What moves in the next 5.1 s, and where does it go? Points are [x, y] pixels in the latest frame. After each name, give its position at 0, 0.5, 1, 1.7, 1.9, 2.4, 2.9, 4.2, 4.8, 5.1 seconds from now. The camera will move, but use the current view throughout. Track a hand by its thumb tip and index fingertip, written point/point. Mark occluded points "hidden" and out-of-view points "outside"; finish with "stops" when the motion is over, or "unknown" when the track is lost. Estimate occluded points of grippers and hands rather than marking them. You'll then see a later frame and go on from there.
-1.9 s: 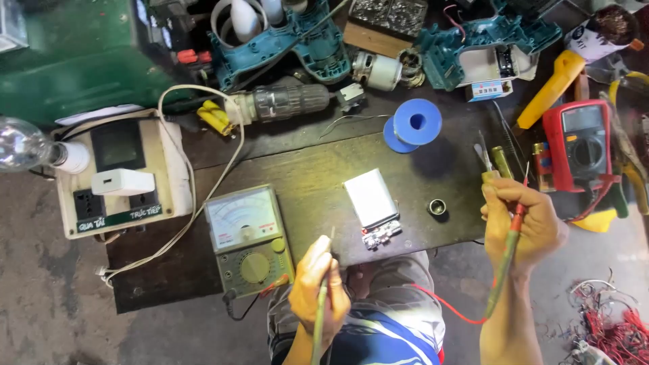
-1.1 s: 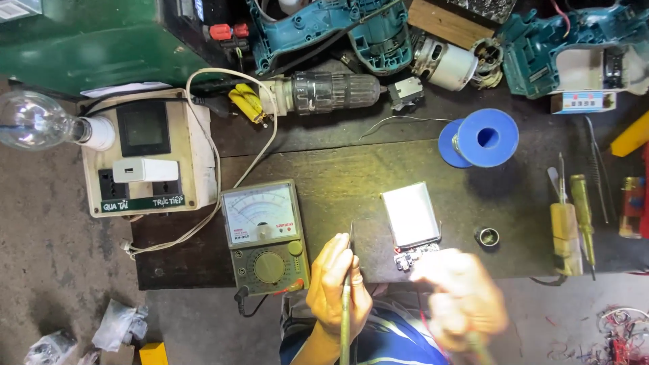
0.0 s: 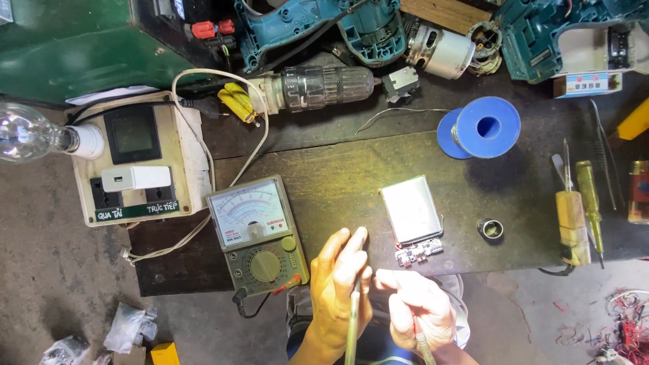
black multimeter probe with green-wrapped handle: [355, 298] [341, 306] [347, 308] [347, 309] [348, 309] [347, 309] stops
red multimeter probe with green-wrapped handle: [417, 326] [406, 310] [409, 304] stops
left hand: [364, 271]/[362, 256] [352, 286]/[350, 271] [355, 288]/[356, 273] stops
right hand: [393, 308]/[400, 295] [381, 284]/[386, 275] [377, 265]/[383, 264] [378, 261]/[383, 263] [379, 260]/[383, 262] [379, 260]/[383, 260] [380, 259]/[383, 260] [375, 264]/[383, 262] [378, 260]/[385, 259] [382, 258]/[386, 260]

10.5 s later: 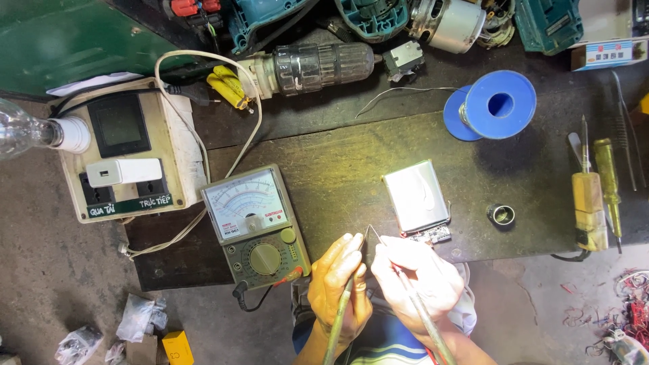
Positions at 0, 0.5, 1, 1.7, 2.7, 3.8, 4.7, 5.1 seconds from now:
black multimeter probe with green-wrapped handle: [345, 295] [345, 295] [344, 296] [336, 302] [337, 306] stops
red multimeter probe with green-wrapped handle: [411, 291] [410, 291] [409, 292] [414, 300] [415, 302] stops
left hand: [358, 270]/[359, 255] [358, 270]/[359, 256] [358, 271]/[357, 257] [350, 281]/[351, 268] [350, 284]/[351, 271] stops
right hand: [382, 248]/[387, 253] [381, 246]/[385, 254] [383, 247]/[387, 256] [384, 257]/[382, 268] [380, 257]/[381, 267] [378, 260]/[386, 285] stops

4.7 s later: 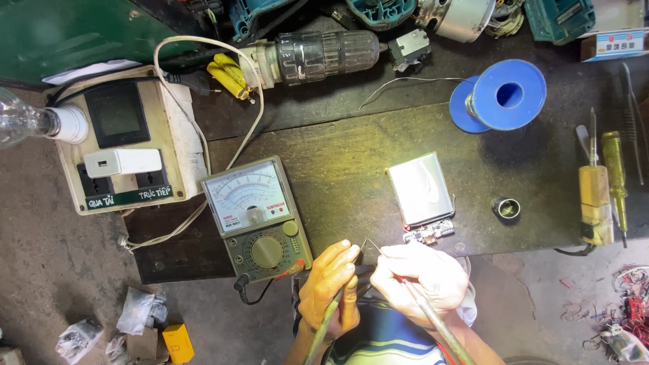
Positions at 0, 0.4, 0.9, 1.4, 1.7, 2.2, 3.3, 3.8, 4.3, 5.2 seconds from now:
right hand: [388, 251]/[390, 280] [384, 250]/[389, 281] [388, 251]/[385, 274] [386, 249]/[387, 258] [387, 249]/[386, 257] [388, 249]/[385, 259] [387, 248]/[388, 259] [385, 249]/[386, 257] stops

